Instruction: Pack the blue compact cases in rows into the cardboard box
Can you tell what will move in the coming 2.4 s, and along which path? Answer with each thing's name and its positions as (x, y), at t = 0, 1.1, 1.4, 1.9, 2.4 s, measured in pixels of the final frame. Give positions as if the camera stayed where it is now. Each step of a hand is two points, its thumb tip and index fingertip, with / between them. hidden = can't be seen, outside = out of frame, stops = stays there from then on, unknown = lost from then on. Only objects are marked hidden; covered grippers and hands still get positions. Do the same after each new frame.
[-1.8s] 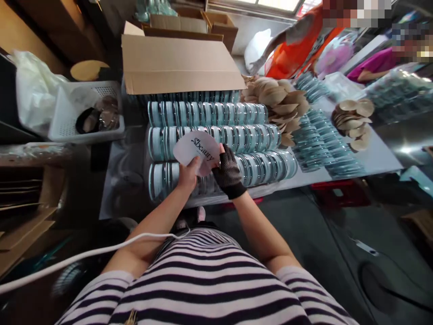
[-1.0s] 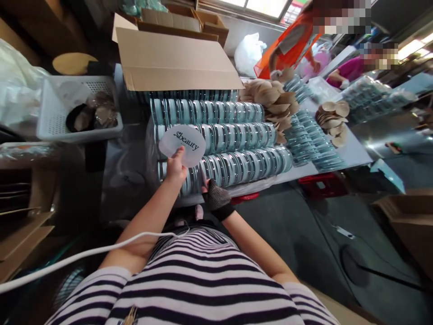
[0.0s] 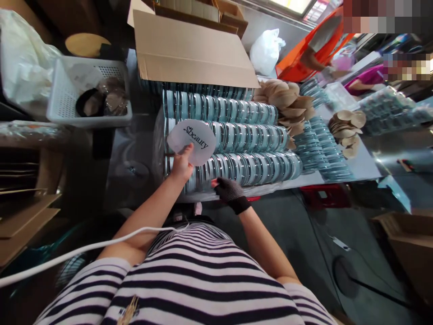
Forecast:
stack of white Sbeauty cards: (191, 141) (172, 140) (170, 139) (170, 139) (182, 141)
left hand: (192, 143)/(187, 137) (173, 140)/(168, 135) (170, 139)/(167, 134) (169, 140)/(167, 134) (184, 144)/(180, 142)
right hand: (213, 176)/(212, 179) (199, 186)/(202, 184) (200, 182)/(201, 181) (193, 190)/(191, 190) (199, 171)/(199, 169)

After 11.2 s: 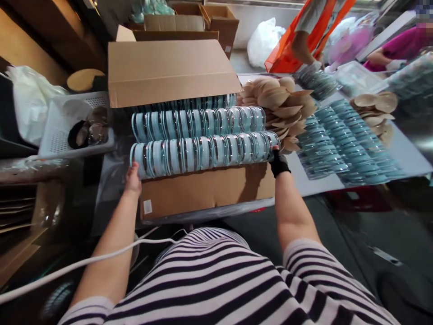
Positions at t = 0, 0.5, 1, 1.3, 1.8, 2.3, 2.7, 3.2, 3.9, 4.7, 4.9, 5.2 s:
row of blue compact cases: (204, 153) (207, 186) (219, 175) (209, 182) stops
left hand: (134, 161)/(138, 161) (134, 203)/(140, 194) (123, 194)/(126, 182) (139, 183)/(141, 171) (141, 183)/(143, 171) unknown

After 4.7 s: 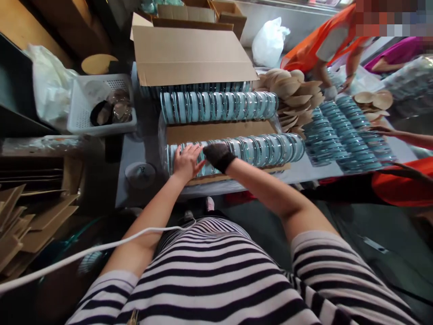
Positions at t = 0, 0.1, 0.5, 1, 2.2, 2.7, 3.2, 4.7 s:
left hand: (205, 161)/(205, 147) (205, 161)/(204, 147) (215, 159)/(215, 144) (218, 160)/(216, 144) (230, 159)/(229, 144) (238, 157)/(237, 142) (239, 155)/(234, 145) (251, 156)/(251, 142)
right hand: (206, 154)/(206, 154) (209, 172)/(207, 173) (219, 158)/(220, 159) (217, 150)/(216, 149) (234, 158)/(232, 158) (246, 148)/(246, 146) unknown

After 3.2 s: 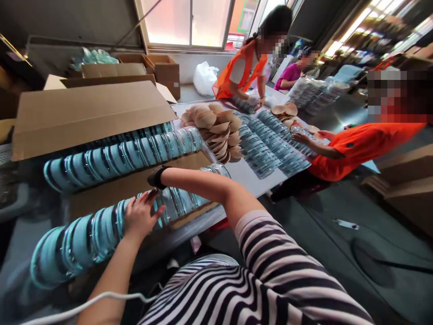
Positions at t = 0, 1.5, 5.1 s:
left hand: (160, 204)/(156, 192) (176, 200)/(174, 183) (219, 185)/(213, 171)

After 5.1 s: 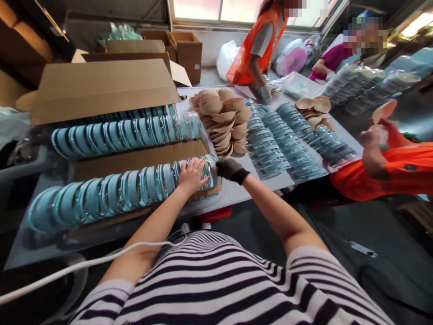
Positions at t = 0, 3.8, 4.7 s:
stack of white Sbeauty cards: hidden (173, 197) (199, 184)
left hand: (208, 176)/(205, 161) (170, 205)/(172, 197) (190, 193)/(194, 181)
right hand: (216, 177)/(217, 177) (193, 194)/(196, 195) unknown

